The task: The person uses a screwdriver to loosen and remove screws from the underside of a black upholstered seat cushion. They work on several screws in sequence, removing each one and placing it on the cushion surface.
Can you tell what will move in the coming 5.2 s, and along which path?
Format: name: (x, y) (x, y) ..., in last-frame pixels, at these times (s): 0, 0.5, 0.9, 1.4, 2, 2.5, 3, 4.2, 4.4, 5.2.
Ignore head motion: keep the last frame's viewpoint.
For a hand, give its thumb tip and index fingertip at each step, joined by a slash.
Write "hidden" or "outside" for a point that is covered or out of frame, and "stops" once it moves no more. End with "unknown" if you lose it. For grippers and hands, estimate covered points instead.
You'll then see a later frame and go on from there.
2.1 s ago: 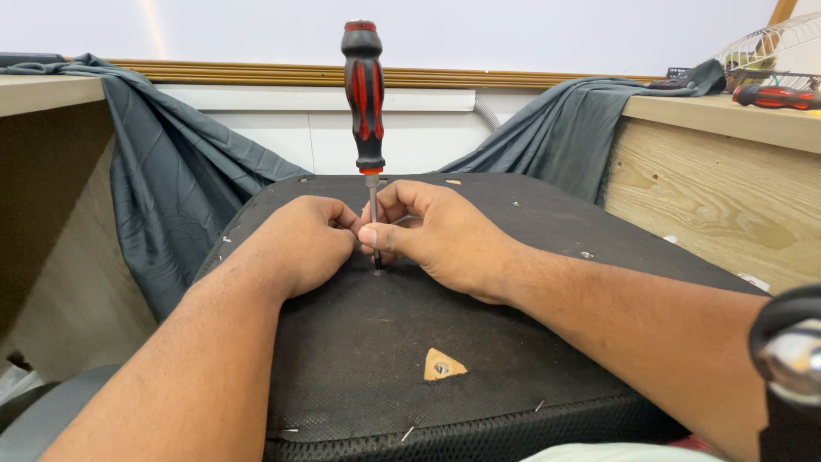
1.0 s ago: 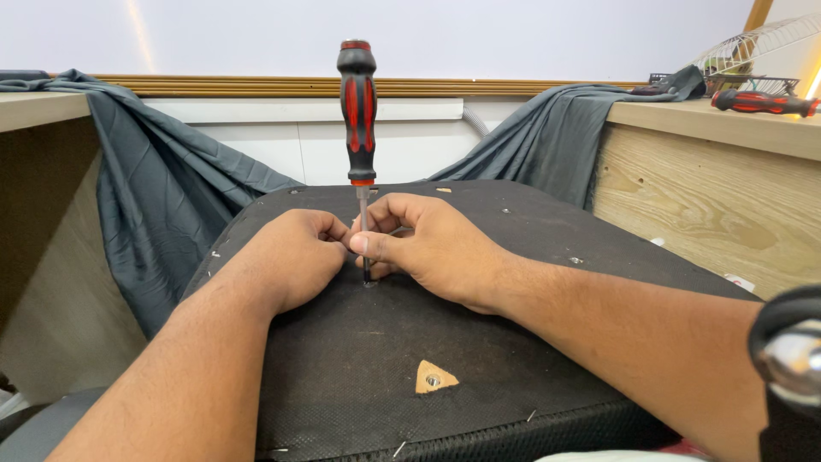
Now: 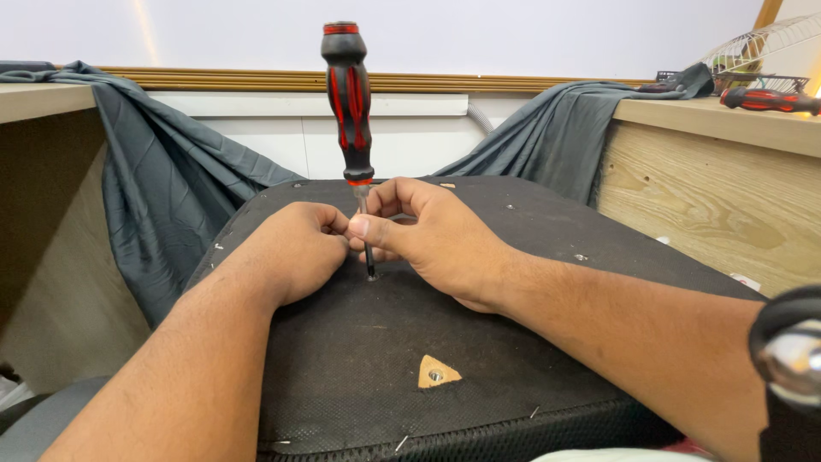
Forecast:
red and black screwdriver: (357, 151) (374, 151) (373, 154) (367, 148) (380, 159) (377, 154) (372, 153) (365, 152) (388, 160) (377, 155)

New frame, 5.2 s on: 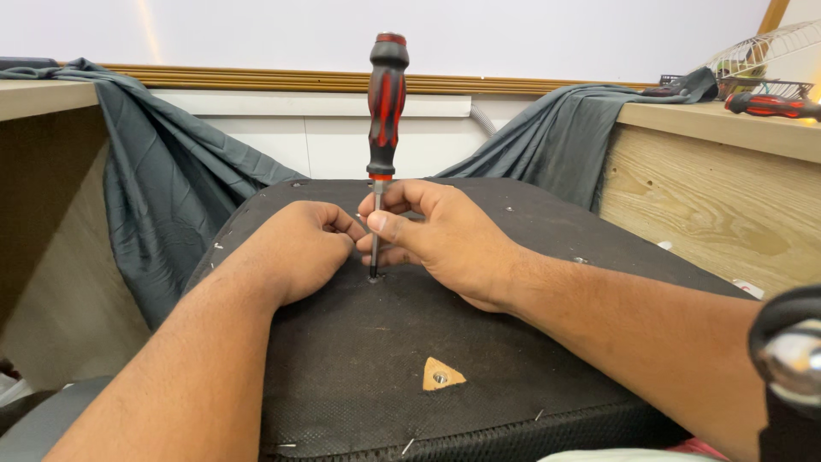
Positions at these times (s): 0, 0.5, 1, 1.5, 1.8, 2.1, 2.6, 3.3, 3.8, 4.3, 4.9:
red and black screwdriver: (382, 154) (378, 153) (380, 148) (401, 155) (383, 154) (398, 156) (454, 153) (520, 167) (470, 167) (359, 149) (360, 142)
left hand: (351, 242)/(357, 242) (356, 241)/(358, 242) (357, 240)/(363, 239) (360, 240)/(362, 238) (360, 240)/(362, 238) (361, 244)/(363, 242) (373, 259)/(360, 228) (403, 238)/(375, 222) (464, 200)/(460, 208) (362, 178)/(364, 185) (369, 175)/(368, 176)
right hand: (374, 213)/(362, 213) (372, 224)/(366, 221) (376, 228)/(368, 221) (378, 231)/(367, 218) (377, 237)/(360, 217) (374, 239)/(359, 227) (422, 218)/(412, 207) (478, 207)/(474, 202) (455, 213)/(452, 215) (437, 227)/(428, 227) (440, 227)/(436, 233)

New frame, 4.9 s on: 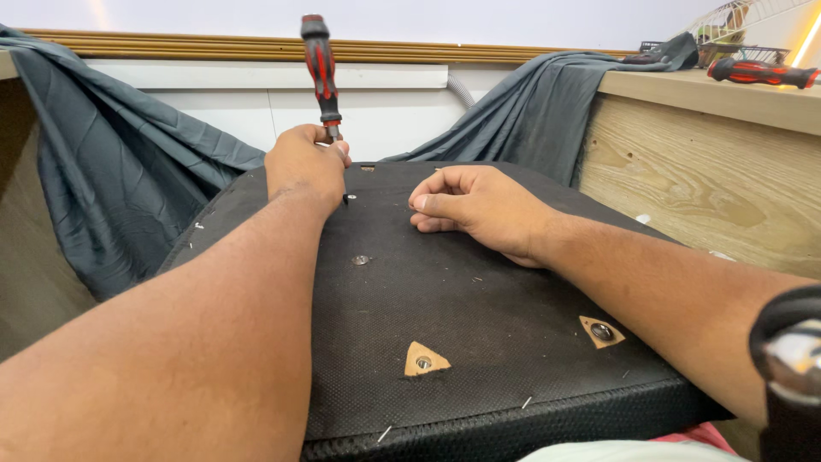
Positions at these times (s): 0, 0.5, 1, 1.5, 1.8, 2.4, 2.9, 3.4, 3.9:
red and black screwdriver: (330, 110) (345, 106) (341, 104) (357, 108) (356, 109) (315, 105) (315, 108) (432, 148) (478, 190)
left hand: (342, 146)/(340, 147) (351, 147)/(346, 136) (350, 155)/(346, 136) (355, 169)/(360, 168) (364, 172)/(352, 172) (340, 156)/(343, 158) (348, 155)/(348, 168) (412, 161)/(406, 190) (343, 199)/(338, 161)
right hand: (418, 198)/(414, 205) (421, 200)/(417, 206) (424, 200)/(417, 205) (423, 202)/(416, 205) (391, 254)/(381, 225) (388, 250)/(379, 222) (392, 251)/(384, 225) (423, 168)/(398, 178) (467, 150)/(456, 176)

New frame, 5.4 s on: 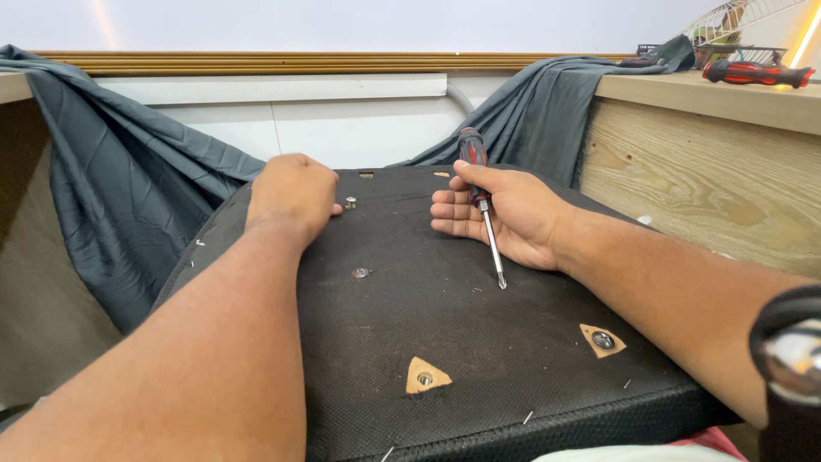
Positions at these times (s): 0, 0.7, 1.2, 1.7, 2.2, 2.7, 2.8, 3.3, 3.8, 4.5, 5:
red and black screwdriver: (482, 200) (482, 202) (477, 203) (477, 200) (420, 141) (299, 104) (300, 103) (321, 105) (309, 110) (314, 115) (479, 189)
left hand: (318, 187)/(330, 186) (328, 189)/(343, 178) (327, 186)/(335, 182) (357, 183)/(358, 190) (411, 162)/(424, 181) (333, 144)/(340, 144) (335, 144)/(343, 147) (346, 154)/(351, 157) (343, 152)/(350, 170) (343, 149)/(340, 177) (423, 170)/(414, 187)
right hand: (465, 162)/(454, 187) (462, 165)/(449, 187) (460, 169)/(447, 189) (465, 164)/(452, 186) (454, 152)/(429, 154) (452, 146)/(427, 163) (460, 139)/(432, 162) (461, 144)/(424, 178) (454, 149)/(419, 188) (448, 171)/(426, 184) (471, 164)/(448, 186)

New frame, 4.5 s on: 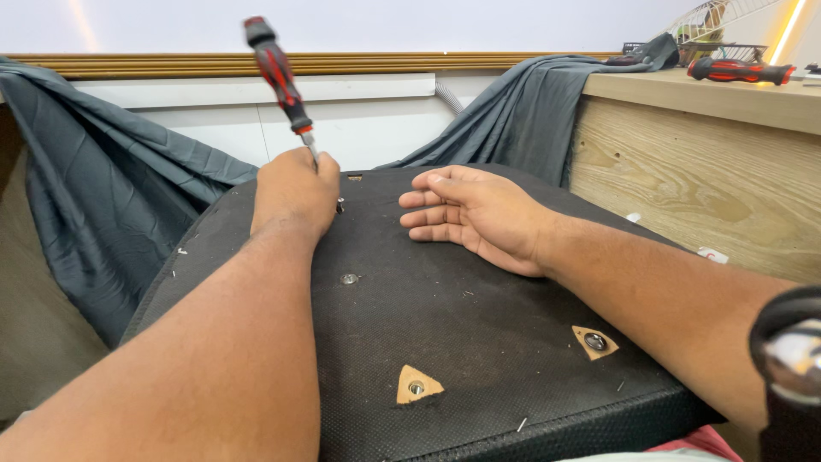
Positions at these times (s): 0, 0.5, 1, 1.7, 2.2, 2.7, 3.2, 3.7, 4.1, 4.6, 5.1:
red and black screwdriver: (299, 118) (466, 190) (453, 200) (452, 201) (448, 207) (443, 191) (464, 136) (464, 120) (517, 99) (523, 102) (533, 106)
black upholstered seat cushion: (410, 289) (410, 289) (410, 289) (410, 289) (408, 293) (401, 301) stops
left hand: (329, 152)/(327, 180) (410, 172)/(402, 189) (340, 206)/(335, 185) (332, 205)/(339, 195) (343, 202)/(314, 199) (336, 193)/(318, 203) (319, 189)/(299, 196) (326, 195)/(321, 195) (431, 203)/(418, 198) (489, 211)/(472, 190) (488, 213)/(469, 194)
right hand: (435, 172)/(413, 186) (458, 165)/(435, 188) (426, 180)/(419, 198) (424, 187)/(422, 201) (425, 192)/(423, 207) (434, 168)/(423, 191) (465, 126)/(461, 127) (451, 122)/(459, 88) (502, 111)/(524, 70) (510, 112)/(538, 76) (510, 134)/(514, 108)

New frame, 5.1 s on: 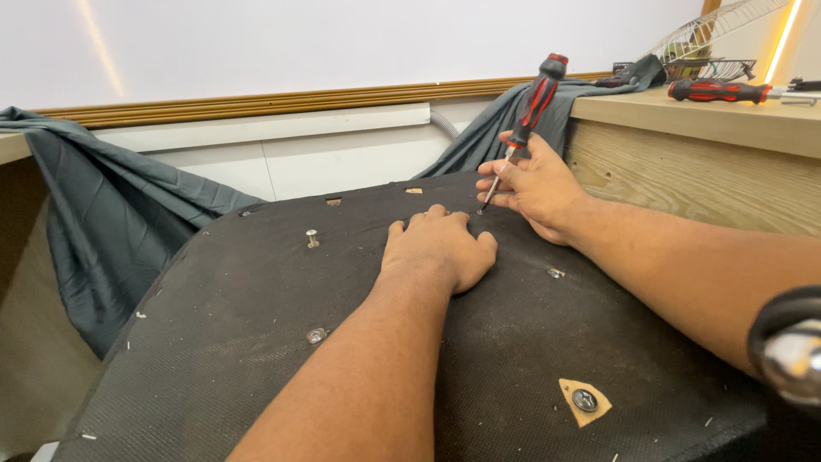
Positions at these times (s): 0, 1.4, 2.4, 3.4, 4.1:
red and black screwdriver: (518, 137) (489, 135) (512, 138) (509, 136) (432, 186)
left hand: (483, 240)/(464, 222) (484, 244)/(465, 226) (479, 245)/(466, 228) (478, 232)/(456, 215) (428, 215)/(422, 235)
right hand: (499, 164)/(500, 140) (478, 185)/(478, 178) (485, 176)/(483, 167) (471, 174)/(458, 172) (482, 224)/(490, 205)

